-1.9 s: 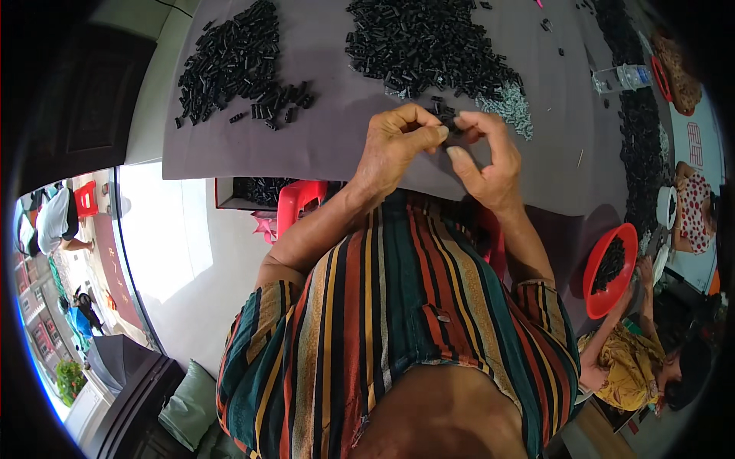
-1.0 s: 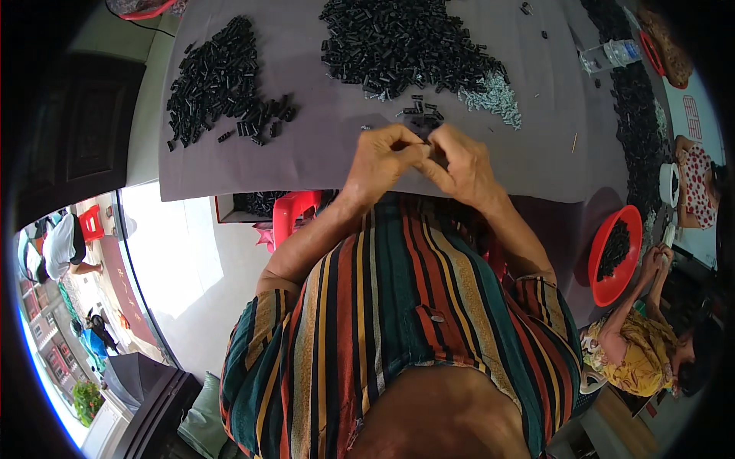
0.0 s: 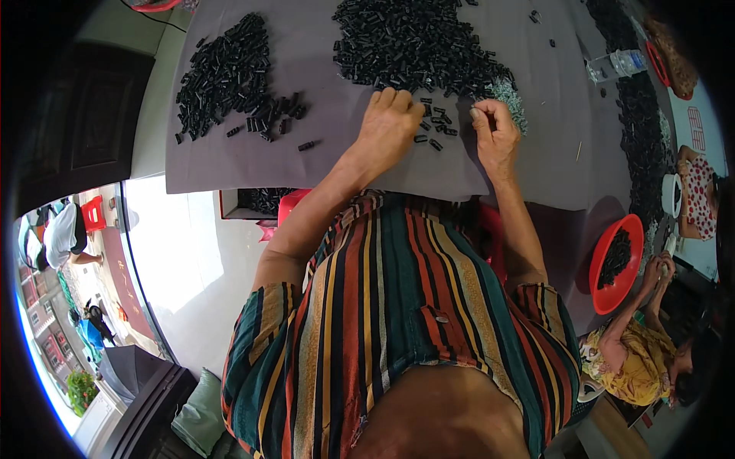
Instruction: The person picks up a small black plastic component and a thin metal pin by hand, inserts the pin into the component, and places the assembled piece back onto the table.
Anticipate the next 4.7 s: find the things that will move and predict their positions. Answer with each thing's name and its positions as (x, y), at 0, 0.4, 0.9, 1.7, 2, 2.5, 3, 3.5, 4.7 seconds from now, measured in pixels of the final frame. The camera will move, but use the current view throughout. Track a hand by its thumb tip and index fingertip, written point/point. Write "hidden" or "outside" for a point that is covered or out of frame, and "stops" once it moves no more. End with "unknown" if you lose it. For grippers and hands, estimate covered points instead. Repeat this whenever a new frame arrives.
small black plastic component: hidden (428, 117) (434, 139) (431, 162) (429, 157) (423, 143) (438, 146) (438, 155) (440, 149)
thin metal pin: (472, 108) (476, 107) (439, 136) hidden hidden hidden hidden hidden hidden
small black plastic sleeve: hidden hidden hidden hidden hidden (443, 111) (447, 138) (441, 154) (447, 146)
left hand: (414, 116)/(417, 110) (426, 124)/(423, 116) (432, 144)/(432, 135) (430, 165)/(429, 160) (427, 163)/(428, 156) (423, 148)/(421, 142) (439, 151)/(437, 144) stops
right hand: (476, 106)/(478, 103) (479, 105)/(482, 103) (442, 133)/(443, 126) (430, 98)/(432, 93) (422, 100)/(429, 94) (445, 106)/(444, 104) (451, 136)/(448, 128) (452, 151)/(446, 146) (449, 145)/(447, 133)

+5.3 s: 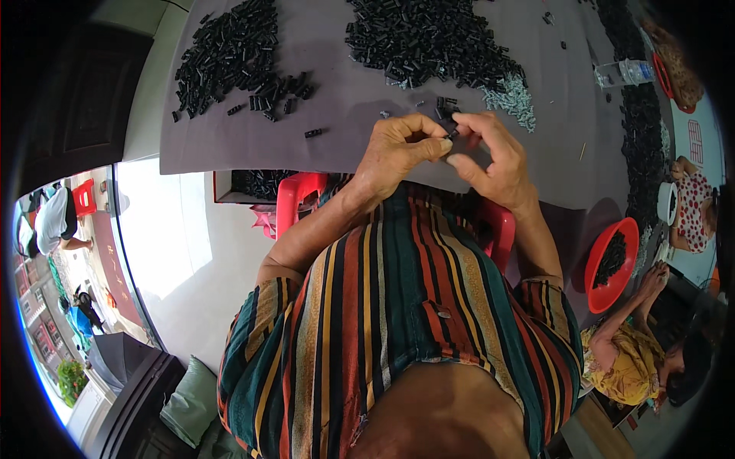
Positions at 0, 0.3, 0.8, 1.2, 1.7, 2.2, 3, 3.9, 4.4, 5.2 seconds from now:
small black plastic component: (449, 137) (448, 148) (442, 148) (438, 148) hidden hidden hidden hidden hidden hidden
bunch of black plastic pieces: (281, 95) (281, 95) (281, 95) (281, 95) (281, 95) (270, 94) (240, 52) hidden hidden hidden
thin metal pin: hidden hidden hidden hidden hidden hidden hidden hidden (510, 95) (436, 119)
left hand: (445, 141)/(445, 139) (445, 150)/(446, 150) (444, 164)/(447, 165) (432, 150)/(426, 145) (277, 105)/(272, 102) (329, 121)/(324, 94) (266, 61)/(261, 48) (295, 63)/(292, 53) (416, 125)/(417, 115) (419, 114)/(433, 124)
right hand: (451, 145)/(459, 125) (437, 154)/(465, 150) (439, 162)/(461, 165) (489, 115)/(490, 108) (492, 110)/(489, 104) (493, 107)/(495, 103) (499, 102)/(497, 94) (511, 95)/(515, 95) (513, 96)/(515, 91) (443, 109)/(443, 113)

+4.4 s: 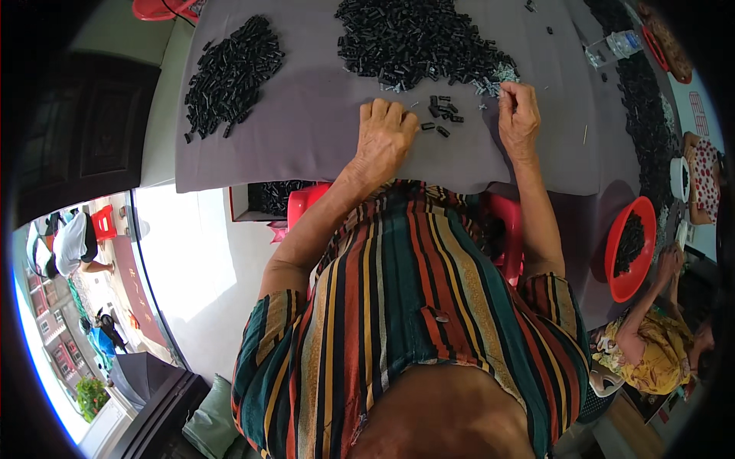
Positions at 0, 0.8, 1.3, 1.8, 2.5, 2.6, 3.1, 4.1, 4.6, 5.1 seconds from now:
small black plastic component: hidden (421, 120) (422, 128) (418, 132) (406, 124) (411, 129) (419, 145) (423, 150) stops
thin metal pin: (502, 86) (427, 116) hidden hidden (426, 123) (423, 123) hidden hidden hidden hidden
left hand: (414, 128)/(414, 118) (411, 113)/(426, 121) (417, 126)/(425, 131) (420, 134)/(421, 129) (413, 128)/(407, 120) (414, 132)/(410, 125) (417, 147)/(416, 143) (420, 153)/(417, 147) stops
right hand: (505, 87)/(506, 81) (432, 105)/(434, 109) (427, 119)/(434, 120) (421, 120)/(428, 119) (433, 109)/(430, 114) (428, 111)/(428, 115) (422, 133)/(430, 131) (408, 79)/(402, 66) (436, 24)/(434, 18) (417, 72)/(426, 66)

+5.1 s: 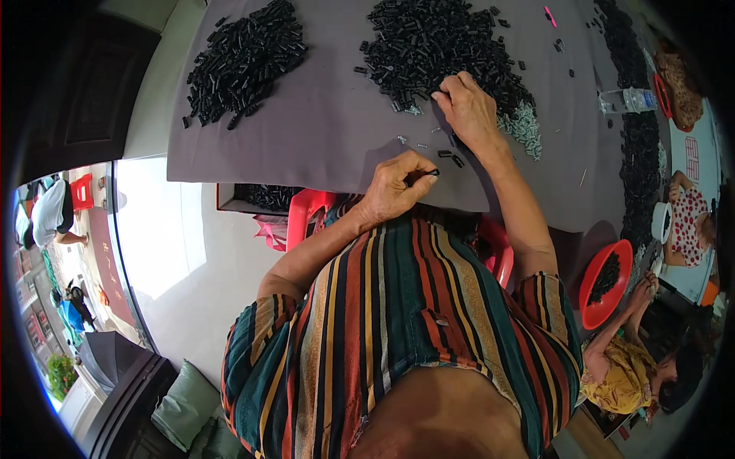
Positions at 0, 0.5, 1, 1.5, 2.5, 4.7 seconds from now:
small black plastic component: (433, 172) (442, 152) (466, 150) (465, 150) (452, 168) (274, 106)
small black plastic sleeve: (435, 93) (458, 113) (473, 138) (464, 144) hidden hidden
left hand: (431, 175)/(429, 167) (437, 155)/(435, 152) (458, 150)/(457, 148) (457, 151)/(455, 151) (445, 166)/(443, 171) (400, 113)/(395, 104)
right hand: (437, 90)/(448, 87) (460, 112)/(457, 104) (481, 135)/(476, 126) (468, 142)/(470, 135) (436, 170)/(459, 168) (461, 134)/(460, 128)

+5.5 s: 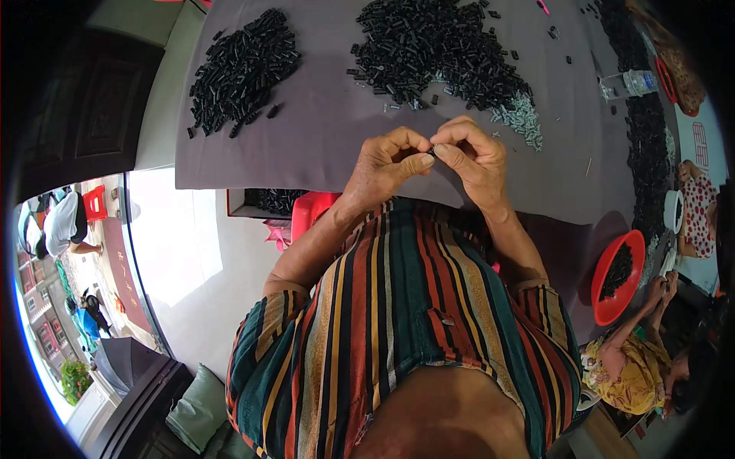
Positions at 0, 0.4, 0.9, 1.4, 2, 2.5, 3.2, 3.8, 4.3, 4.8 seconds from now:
small black plastic component: (430, 151) (426, 161) (418, 162) (419, 159) (446, 155) (463, 156) (458, 157) (463, 161) (458, 173) (451, 169)
small black plastic sleeve: hidden hidden hidden hidden (478, 133) (471, 152) (463, 157) (467, 158) hidden hidden
left hand: (431, 154)/(430, 148) (426, 165)/(425, 162) (414, 165)/(412, 162) (418, 164)/(415, 161) (444, 158)/(442, 156) (463, 159)/(460, 156) (457, 160)/(452, 157) (459, 165)/(458, 162) (452, 168)/(453, 172) (447, 169)/(450, 170)
right hand: (437, 143)/(435, 138) (447, 149)/(442, 141) (473, 120)/(468, 113) (463, 116)/(466, 110) (488, 128)/(478, 122) (475, 140)/(473, 143) (467, 150)/(460, 143) (473, 149)/(469, 143) (466, 165)/(461, 158) (439, 175)/(468, 169)

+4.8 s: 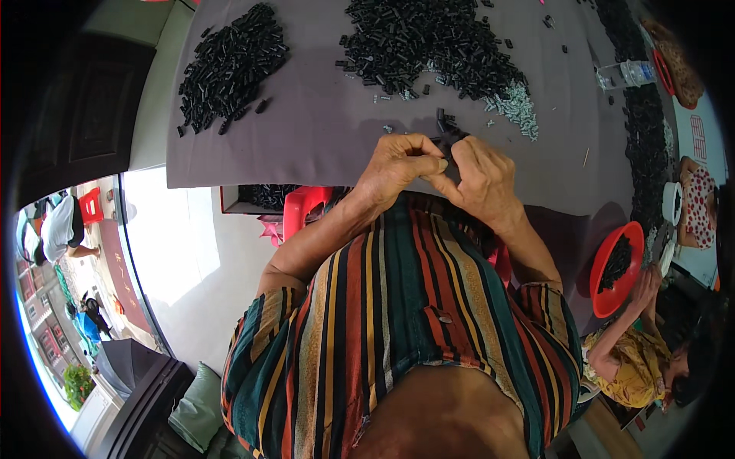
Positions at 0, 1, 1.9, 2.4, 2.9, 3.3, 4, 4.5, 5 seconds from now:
small black plastic component: (444, 160) (347, 114) hidden hidden hidden hidden hidden hidden hidden
small black plastic component: hidden hidden hidden hidden hidden (410, 96) (409, 120) (408, 136) (416, 135)
left hand: (440, 160)/(443, 161) (354, 121)/(352, 119) (373, 97)/(365, 90) (399, 99)/(412, 92) (410, 97)/(413, 90) (404, 103)/(405, 96) (426, 145)/(428, 136) (405, 140)/(407, 133) (414, 140)/(414, 135)
right hand: (433, 166)/(461, 160) (481, 123)/(483, 120) (465, 97)/(466, 91) (452, 101)/(450, 91) (437, 90)/(436, 81) (450, 99)/(455, 92) (451, 107)/(452, 102) (415, 99)/(424, 91) (440, 102)/(437, 89)

